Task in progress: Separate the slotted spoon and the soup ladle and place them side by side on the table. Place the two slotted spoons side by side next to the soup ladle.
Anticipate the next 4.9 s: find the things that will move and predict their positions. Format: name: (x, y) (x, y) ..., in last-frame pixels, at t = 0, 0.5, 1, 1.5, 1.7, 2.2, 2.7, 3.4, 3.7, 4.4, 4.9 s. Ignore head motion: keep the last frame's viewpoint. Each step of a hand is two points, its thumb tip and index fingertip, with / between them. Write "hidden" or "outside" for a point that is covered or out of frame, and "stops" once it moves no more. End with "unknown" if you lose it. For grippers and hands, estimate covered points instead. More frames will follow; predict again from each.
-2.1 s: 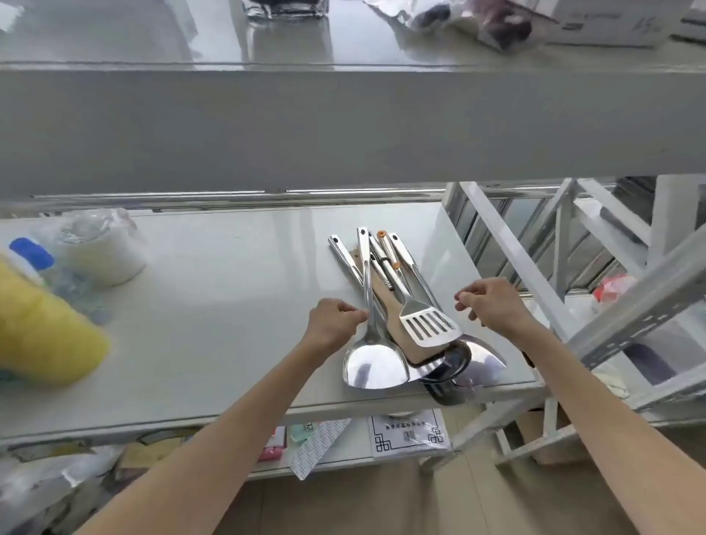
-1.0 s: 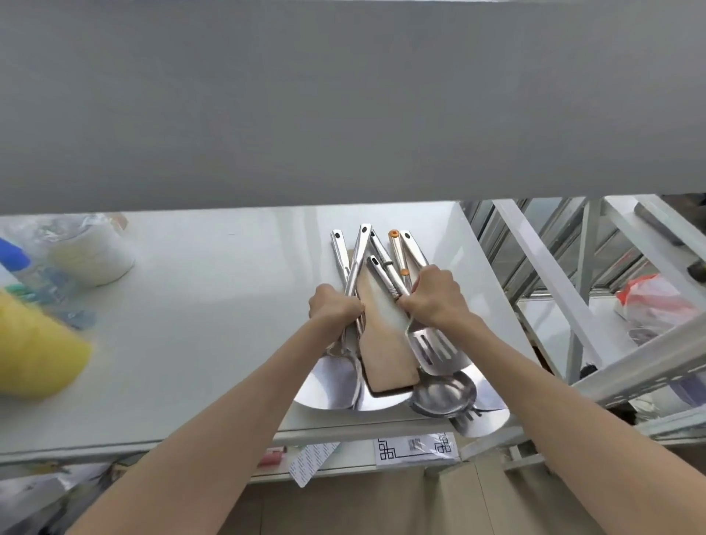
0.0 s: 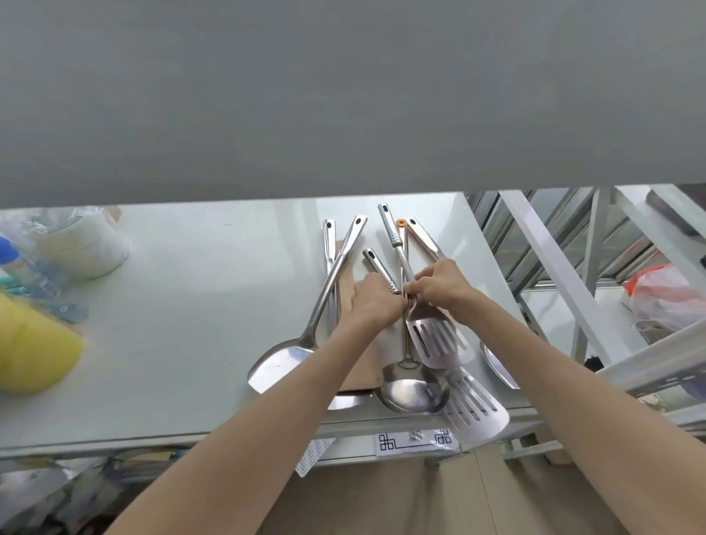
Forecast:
steel ladle with orange-trimmed handle: (406, 314) (396, 308) (370, 302) (199, 293) (170, 310) (165, 304) (157, 302) stops
steel slotted turner: (413, 285) (403, 283) (421, 278) (414, 294) (415, 295) (416, 297) (419, 307) (356, 266) (251, 263) (297, 292) (314, 284)
steel slotted turner: (428, 340) (428, 340) (428, 340) (428, 340) (428, 340) (428, 340) (421, 331) (342, 295) (232, 279) (253, 305) (260, 302)
left hand: (411, 294)/(394, 303) (403, 271)/(396, 292) (369, 270)/(363, 278) (209, 263)/(209, 274) (177, 288)/(178, 293) (173, 278)/(161, 282) (196, 263)/(192, 250) (352, 277)/(351, 293) (242, 272)/(228, 288) (255, 302)/(248, 309) (261, 288)/(251, 302)
right hand: (406, 289)/(413, 296) (403, 285)/(402, 289) (415, 279)/(417, 280) (412, 293)/(420, 299) (416, 298)/(420, 300) (412, 308)/(427, 310) (406, 310)/(422, 311) (337, 259)/(346, 265) (249, 265)/(247, 268) (296, 284)/(291, 296) (309, 279)/(309, 286)

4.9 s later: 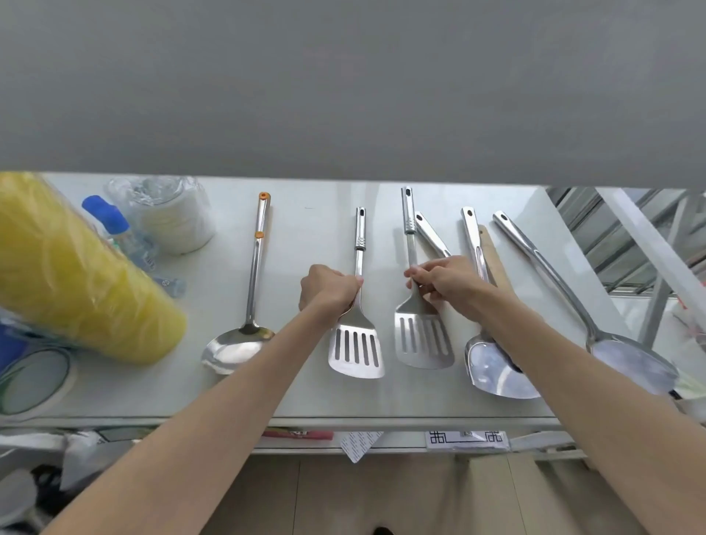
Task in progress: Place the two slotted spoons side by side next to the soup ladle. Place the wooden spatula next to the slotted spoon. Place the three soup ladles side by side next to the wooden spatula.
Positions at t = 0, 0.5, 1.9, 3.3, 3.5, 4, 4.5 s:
steel slotted turner: (415, 276) (363, 284) (356, 284) stops
steel slotted turner: (359, 290) (341, 284) stops
steel wok spatula: (485, 300) (485, 300) (485, 300) (485, 300) (505, 299) (507, 296) (527, 282)
steel wok spatula: (469, 290) (469, 290) (469, 290) (469, 290) (529, 292) (535, 300) (538, 280)
steel wok spatula: (576, 303) (576, 303) (576, 303) (576, 303) (581, 304) (612, 305) (553, 287)
left hand: (362, 276)/(353, 290) (343, 272)/(336, 282) (485, 282)/(459, 279) (461, 257)/(452, 266) (517, 276)/(490, 277) (503, 277)/(505, 270) (533, 269)/(512, 267)
right hand: (410, 270)/(407, 278) (357, 278)/(362, 278) (499, 291)/(518, 304) (576, 276)/(581, 284) (563, 293)/(579, 302) (588, 279)/(586, 289) (544, 266)/(545, 270)

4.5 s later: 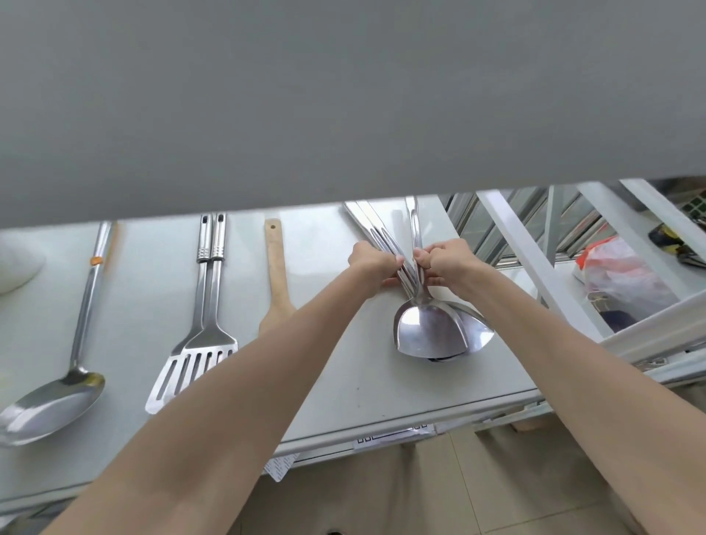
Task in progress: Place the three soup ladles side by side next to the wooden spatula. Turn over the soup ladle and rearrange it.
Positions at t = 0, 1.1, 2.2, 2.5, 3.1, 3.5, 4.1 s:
steel ladle with orange-trimmed handle: (84, 317) (84, 317) (83, 319) (76, 320) (67, 328) (80, 336) (89, 308)
left hand: (403, 260)/(389, 259) (385, 262)/(374, 261) (88, 287)/(68, 285) (80, 287)/(72, 282) (73, 350)/(101, 347) (48, 294)/(45, 277) (93, 304)/(84, 317)
right hand: (413, 255)/(414, 259) (409, 250)/(423, 265) (170, 440)/(154, 454) (168, 366)/(154, 382) (119, 353)/(129, 384) (72, 357)/(64, 390) (189, 275)/(213, 278)

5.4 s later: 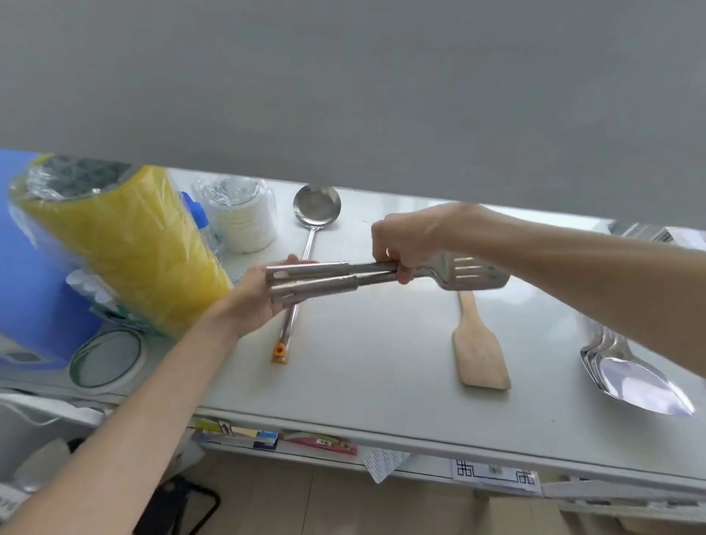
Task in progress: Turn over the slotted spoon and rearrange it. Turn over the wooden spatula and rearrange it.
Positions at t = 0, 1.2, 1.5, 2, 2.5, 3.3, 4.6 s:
steel slotted turner: (392, 267) (353, 286) stops
steel slotted turner: (388, 277) (368, 290) (390, 294) (397, 300) stops
wooden spatula: (470, 317) (470, 317) (470, 317) (470, 317) (470, 317) (480, 324) (457, 298)
left hand: (299, 266)/(317, 266) (349, 307)/(353, 307) (340, 308)/(354, 325) (348, 310)/(351, 325) (357, 301)/(350, 315) (426, 361)/(428, 342) (467, 332)/(456, 325)
right hand: (412, 278)/(403, 273) (366, 309)/(372, 314) (382, 304)/(393, 307) (398, 341)/(404, 346) (403, 327)/(406, 332) (506, 309)/(470, 306) (449, 283)/(466, 280)

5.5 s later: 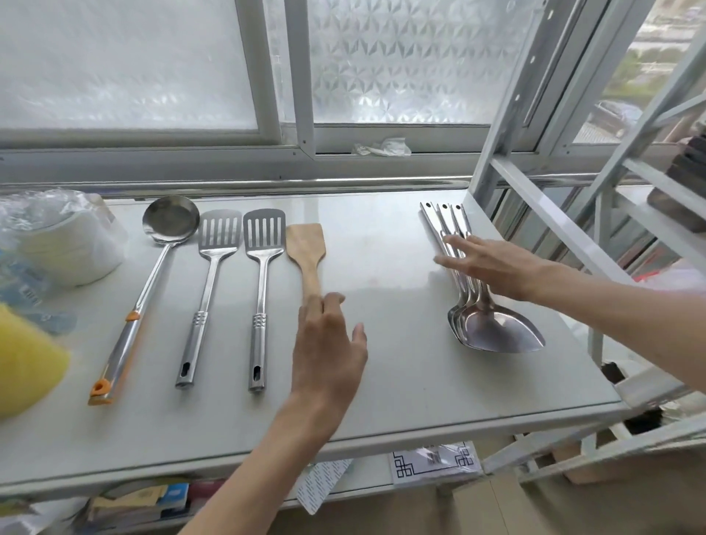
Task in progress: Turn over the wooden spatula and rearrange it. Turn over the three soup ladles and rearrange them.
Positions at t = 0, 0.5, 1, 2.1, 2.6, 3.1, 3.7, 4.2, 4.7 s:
steel wok spatula: (471, 278) (443, 285) (435, 275) (435, 269) (435, 269) (435, 269) (437, 279) (435, 283) (432, 283)
steel wok spatula: (459, 278) (437, 289) (433, 283) (399, 285) (368, 290) (360, 292) stops
steel wok spatula: (483, 281) (449, 275) (435, 272) (431, 286) (448, 287) (437, 275) (502, 270) (496, 277) (501, 282)
left hand: (360, 319)/(340, 292) (354, 344)/(359, 335) (429, 327)/(437, 322) (409, 294)/(412, 299) (368, 293)/(362, 310) (365, 295)/(356, 308) (470, 307)/(465, 276) (481, 336)/(457, 300) (487, 324)/(461, 291)
right hand: (490, 261)/(435, 251) (457, 282)/(442, 277) (424, 283)/(435, 274) (419, 269)/(421, 265) (430, 264)/(440, 257) (427, 249)/(436, 254) (490, 241)/(492, 243) (480, 246)/(486, 255) (482, 249)/(488, 250)

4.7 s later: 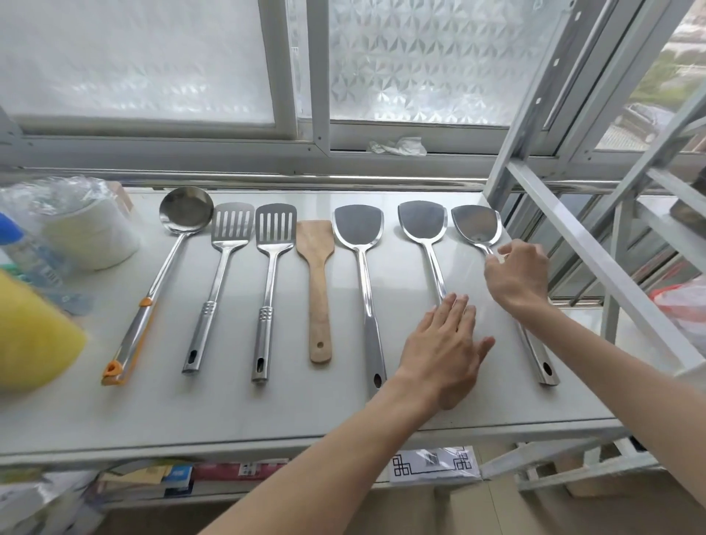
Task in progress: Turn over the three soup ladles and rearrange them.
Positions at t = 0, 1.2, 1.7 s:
steel wok spatula: (367, 295) (383, 290) (382, 290)
left hand: (490, 331)/(467, 295) (314, 334)/(318, 281) (267, 321)/(260, 280)
right hand: (492, 254)/(498, 255) (385, 304)/(391, 322) (378, 302)/(393, 314)

